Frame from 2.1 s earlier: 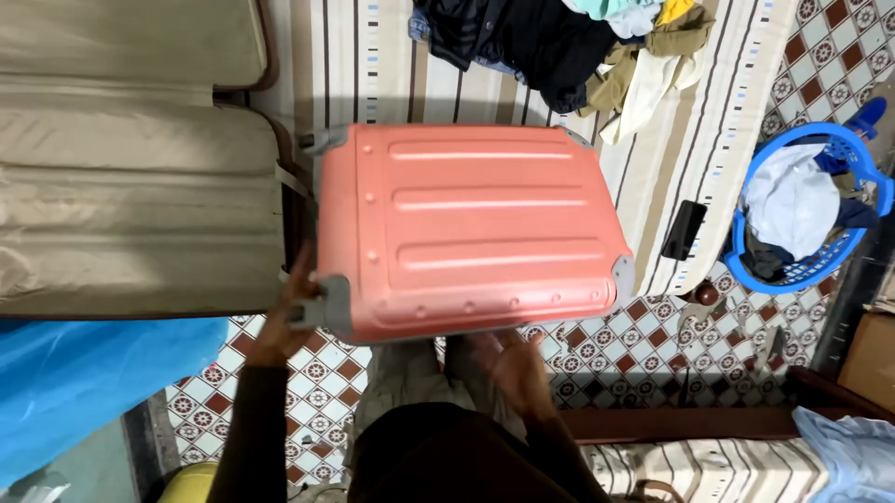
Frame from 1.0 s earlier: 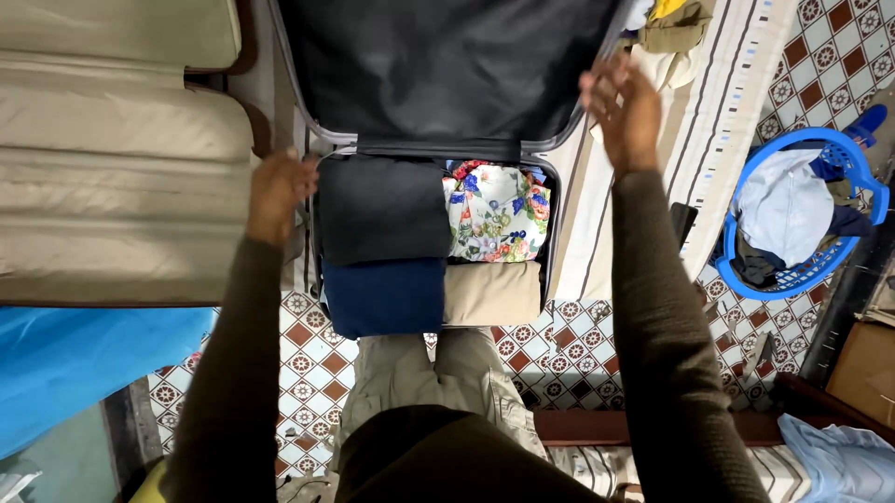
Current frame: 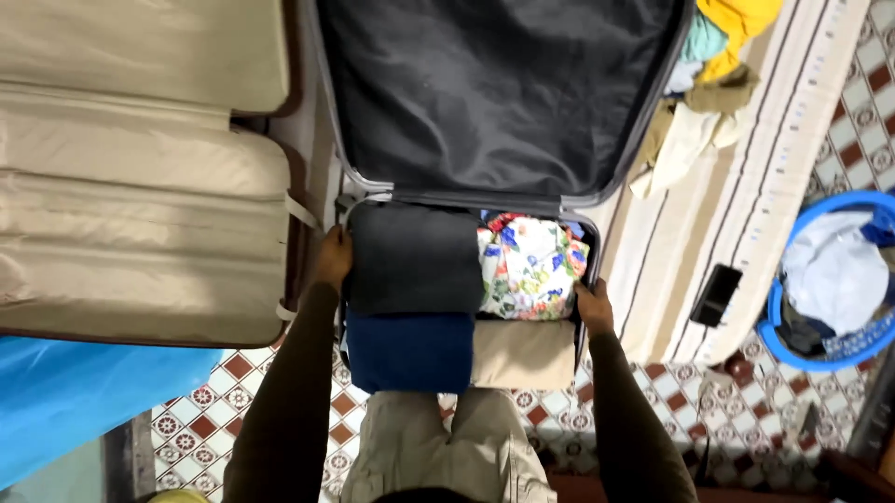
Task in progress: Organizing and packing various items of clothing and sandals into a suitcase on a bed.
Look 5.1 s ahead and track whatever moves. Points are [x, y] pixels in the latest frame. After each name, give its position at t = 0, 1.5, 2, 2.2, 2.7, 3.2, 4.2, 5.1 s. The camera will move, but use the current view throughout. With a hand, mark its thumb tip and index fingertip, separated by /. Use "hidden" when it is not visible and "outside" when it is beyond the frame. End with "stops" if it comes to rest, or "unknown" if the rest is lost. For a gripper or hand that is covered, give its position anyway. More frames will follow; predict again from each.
pink hard-shell suitcase: [478, 198] [481, 176] [473, 193] [471, 193] [474, 171] [420, 169] [465, 181] [474, 155]
left hand: [346, 233]/[341, 225] [357, 188]/[340, 166] [338, 180]/[343, 154] [335, 169]/[324, 130] [343, 150]/[345, 130] [360, 12]/outside [517, 56]/outside [545, 359]/[533, 346]
right hand: [577, 283]/[586, 277] [377, 154]/[379, 152] [369, 174]/[384, 167] [371, 179]/[381, 173] [359, 56]/[353, 66] outside [681, 35]/[695, 42] [589, 177]/[560, 146]

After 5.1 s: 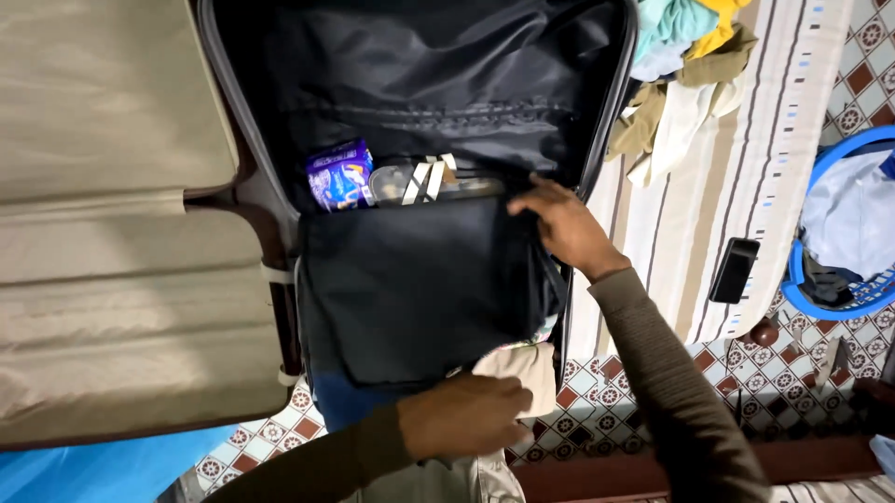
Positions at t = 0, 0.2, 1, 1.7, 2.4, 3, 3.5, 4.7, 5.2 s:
pink hard-shell suitcase: [431, 217] [430, 220] [432, 213] [432, 213] [432, 213] [394, 207] [418, 214] [416, 355] [416, 355]
purple plastic packet: [340, 177] [340, 177] [347, 170] [351, 153] [382, 159] [184, 5] [180, 36] [295, 143] [271, 120]
sandals with white straps: [434, 183] [434, 183] [419, 177] [429, 155] [456, 179] [433, 213] [448, 25] [346, 143] [345, 95]
left hand: [523, 437]/[513, 418] [504, 430]/[492, 404] [346, 203]/[326, 141] [364, 148]/[315, 123] [391, 166]/[371, 157] [164, 9]/outside [133, 56]/[173, 13] [293, 154]/[286, 160] [284, 171]/[276, 155]
right hand: [552, 223]/[517, 197] [547, 263]/[537, 264] [447, 197]/[461, 159] [461, 189]/[477, 167] [463, 228]/[461, 204] [442, 258]/[440, 221] [498, 125]/[506, 49] [356, 167]/[366, 160] [367, 154]/[371, 139]

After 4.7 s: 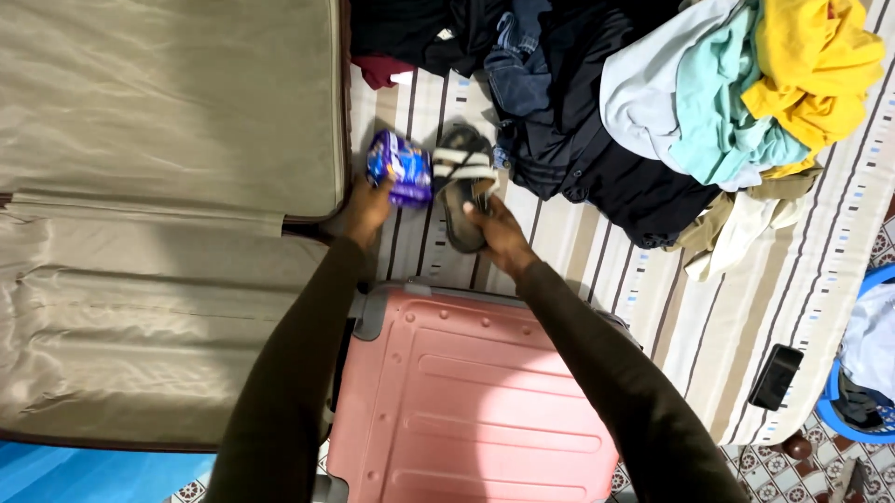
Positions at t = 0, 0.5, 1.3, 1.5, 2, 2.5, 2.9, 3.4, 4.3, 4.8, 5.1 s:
pink hard-shell suitcase: [475, 405] [475, 405] [458, 416] [485, 428] [494, 307] [473, 292] [473, 310] [492, 400] stops
purple plastic packet: [400, 168] [376, 139] [376, 139] [376, 139] hidden hidden hidden hidden hidden hidden hidden
sandals with white straps: [466, 184] [458, 128] [442, 172] [442, 172] hidden hidden hidden hidden hidden hidden hidden
left hand: [397, 180]/[385, 182] [391, 198]/[382, 179] [306, 433]/[313, 427] [264, 448]/[305, 419] [331, 231]/[340, 202] [395, 402]/[341, 376] [369, 388]/[367, 379] [324, 221]/[344, 203] [490, 449]/[496, 426] [516, 458]/[524, 437] [501, 501]/[510, 495]
right hand: [467, 208]/[471, 198] [465, 187]/[468, 171] [609, 467]/[585, 469] outside/[671, 453] [691, 278]/[692, 246] [581, 402]/[604, 387] [578, 387]/[585, 387] [716, 328]/[664, 267] [526, 409]/[529, 391] [534, 452]/[530, 437] outside/[524, 496]

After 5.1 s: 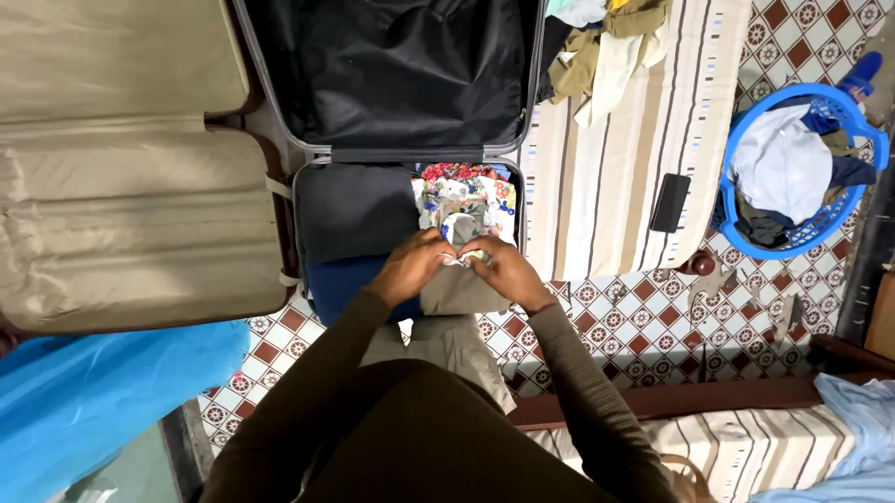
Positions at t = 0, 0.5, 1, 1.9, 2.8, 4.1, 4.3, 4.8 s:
white floral shirt: [464, 218] [398, 302] [252, 430] [290, 385] [350, 328] [440, 384] [466, 350] [784, 158]
left hand: [445, 258]/[451, 253] [425, 289]/[406, 277] [346, 327]/[336, 317] [349, 303]/[357, 309] [386, 303]/[380, 298] [419, 427]/[448, 362] [447, 373]/[462, 330] [442, 346]/[454, 314]
right hand: [469, 263]/[462, 250] [433, 282]/[439, 279] [355, 341]/[360, 325] [360, 333]/[364, 320] [392, 330]/[394, 316] [462, 418]/[504, 312] [483, 336]/[485, 310] outside

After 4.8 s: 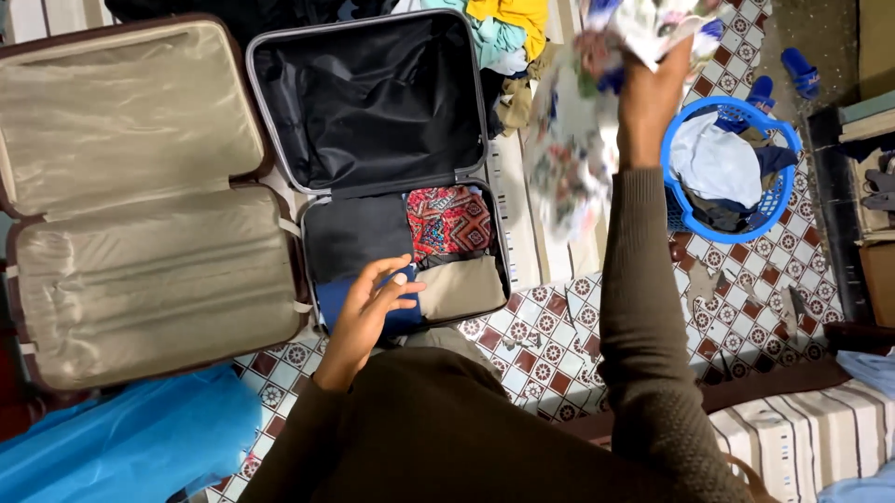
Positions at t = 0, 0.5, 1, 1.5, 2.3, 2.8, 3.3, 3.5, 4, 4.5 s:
white floral shirt: [601, 105] [525, 99] stops
red patterned shirt: [449, 221] [449, 221] [449, 212] [457, 208] [369, 243] [383, 288] [205, 275] [241, 262] [326, 323] [270, 287]
left hand: [399, 278]/[407, 261] [405, 281]/[401, 272] [444, 290]/[444, 274] [444, 280]/[448, 271] [340, 248]/[383, 243] [332, 280]/[352, 266] [292, 269]/[312, 255] [272, 291]/[295, 268] [321, 332]/[321, 318] [309, 308]/[320, 297]
right hand: [627, 41]/[647, 14] [492, 224]/[490, 211] [482, 213]/[475, 220] [487, 212]/[487, 216] [416, 273]/[430, 245] [467, 254]/[457, 232] [243, 339]/[301, 258] [316, 288]/[336, 269] [395, 264]/[381, 248] [349, 301]/[365, 295]

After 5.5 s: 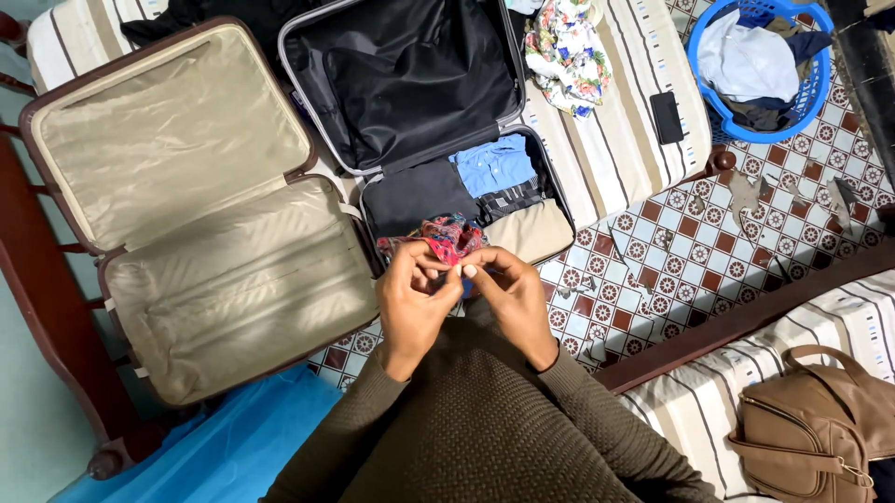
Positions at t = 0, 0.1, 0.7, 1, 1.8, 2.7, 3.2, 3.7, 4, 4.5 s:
red patterned shirt: [441, 242] [440, 239] [429, 236] [433, 246] [460, 256] [574, 10] [566, 43] stops
light blue button shirt: [494, 165] [494, 165] [494, 165] [494, 165] [494, 165] [494, 165] [494, 165] [491, 171] [521, 139] [622, 215]
left hand: [458, 268]/[436, 255] [450, 266]/[427, 252] [429, 251]/[413, 238] [439, 271]/[428, 255] [495, 289]/[491, 276] [509, 260]/[493, 220] [521, 268]/[502, 243] [528, 269]/[510, 249] [534, 241]/[520, 219] [552, 234]/[546, 225]
right hand: [469, 269]/[467, 264] [467, 274]/[456, 263] [436, 271]/[443, 254] [458, 259]/[460, 259] [509, 264]/[522, 235] [589, 52]/[596, 33] [502, 200]/[500, 186] [493, 171]/[495, 175] [521, 171]/[521, 178] [582, 186]/[575, 197]

